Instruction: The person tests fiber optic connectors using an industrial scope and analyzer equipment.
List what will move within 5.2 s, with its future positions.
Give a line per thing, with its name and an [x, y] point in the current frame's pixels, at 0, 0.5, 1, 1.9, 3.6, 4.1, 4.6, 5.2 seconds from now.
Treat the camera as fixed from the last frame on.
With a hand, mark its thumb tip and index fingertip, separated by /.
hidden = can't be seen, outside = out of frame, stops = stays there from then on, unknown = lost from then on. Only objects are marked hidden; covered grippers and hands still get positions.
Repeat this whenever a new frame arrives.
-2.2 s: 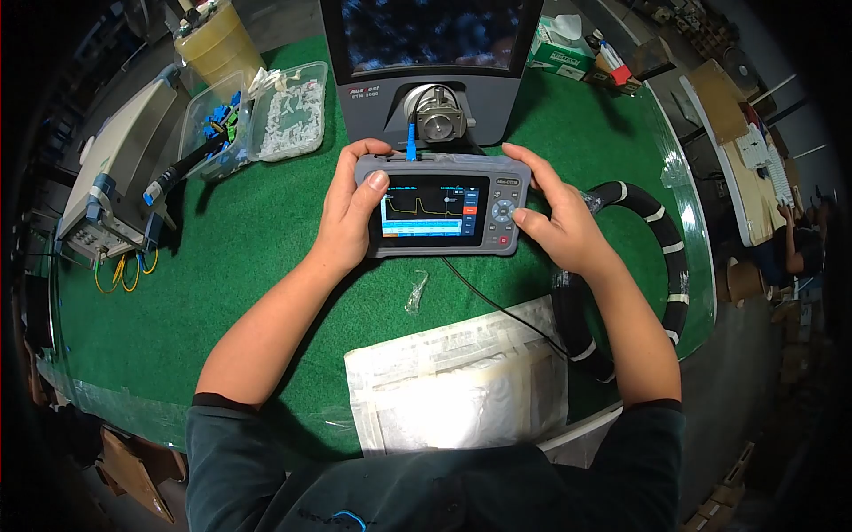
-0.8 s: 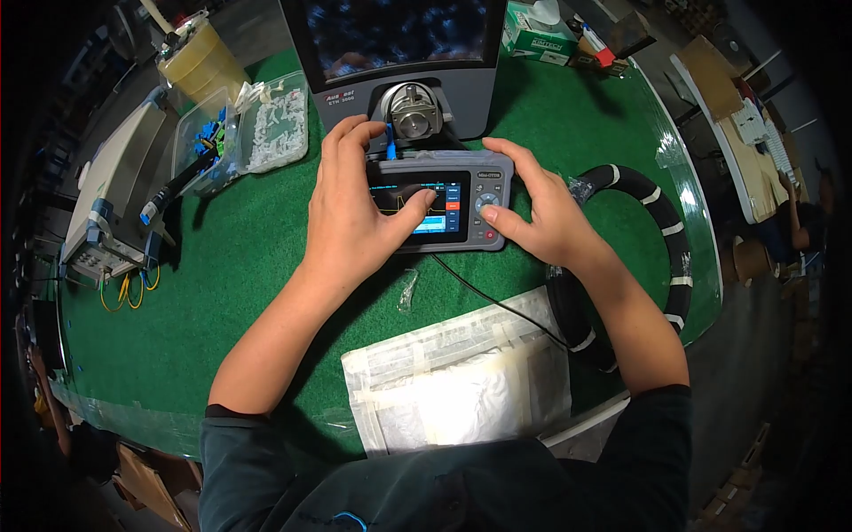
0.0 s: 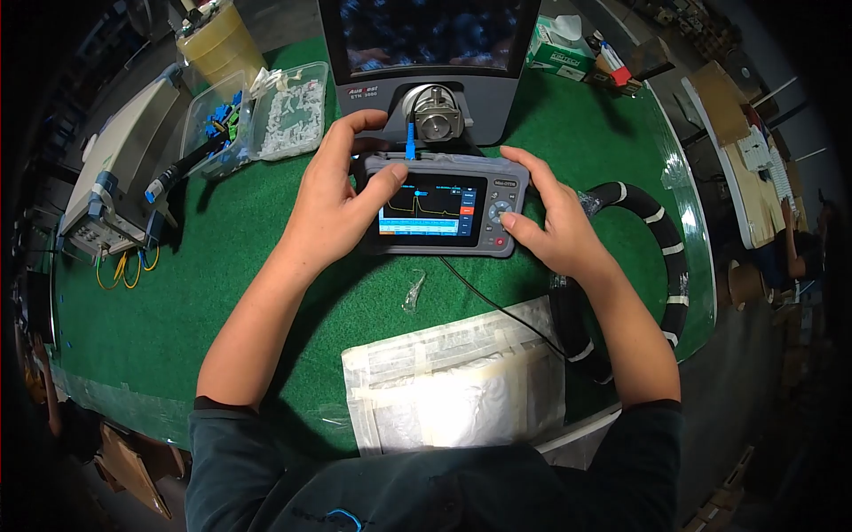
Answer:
left hand: [399, 172]/[382, 122] [396, 173]/[385, 126] [399, 171]/[383, 125] [437, 192]/[388, 111] [433, 191]/[387, 113] unknown

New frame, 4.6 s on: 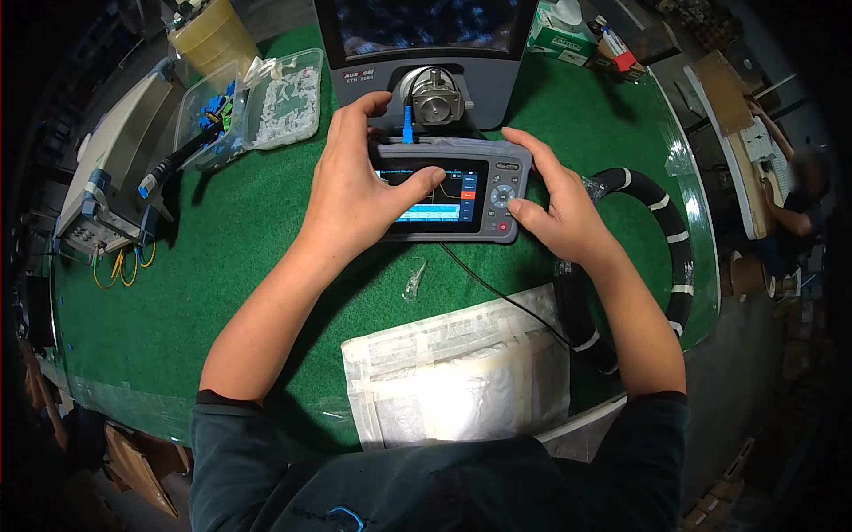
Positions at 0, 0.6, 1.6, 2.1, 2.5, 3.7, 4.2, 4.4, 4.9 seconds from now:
left hand: [434, 175]/[384, 97] [376, 182]/[382, 137] [376, 173]/[381, 139] [385, 181]/[383, 140] [383, 177]/[383, 140] [386, 174]/[383, 137] [390, 180]/[383, 137] stops
right hand: [517, 208]/[507, 131] [512, 205]/[508, 133] [512, 205]/[508, 133] [513, 206]/[509, 134] [509, 204]/[509, 132] [456, 257]/[440, 206] [456, 267]/[436, 220] [457, 275]/[429, 227] [464, 247]/[458, 198]

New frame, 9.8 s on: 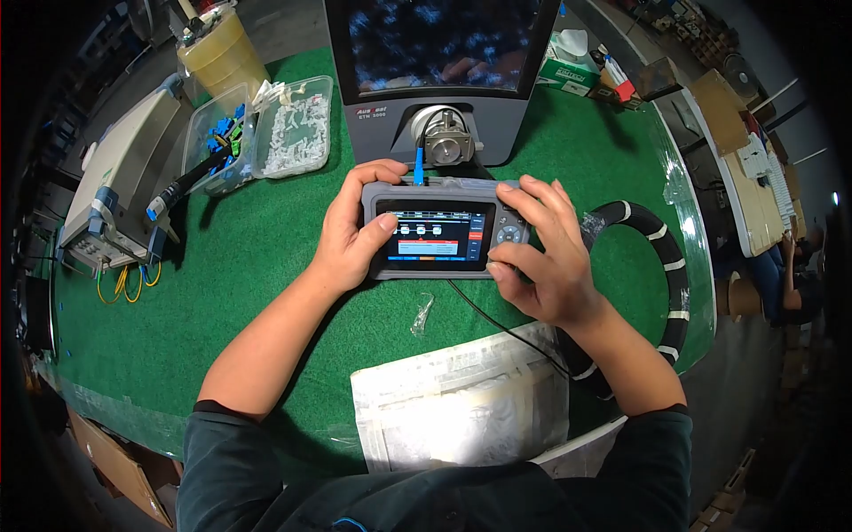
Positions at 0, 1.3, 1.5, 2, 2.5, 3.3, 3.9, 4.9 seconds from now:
left hand: [395, 217]/[394, 177] [405, 248]/[389, 168] [399, 240]/[389, 174] [398, 235]/[388, 178] [392, 237]/[387, 179] [400, 242]/[388, 179] stops
right hand: [496, 266]/[499, 250] [507, 252]/[512, 225] [516, 236]/[526, 195] [517, 236]/[519, 180] stops

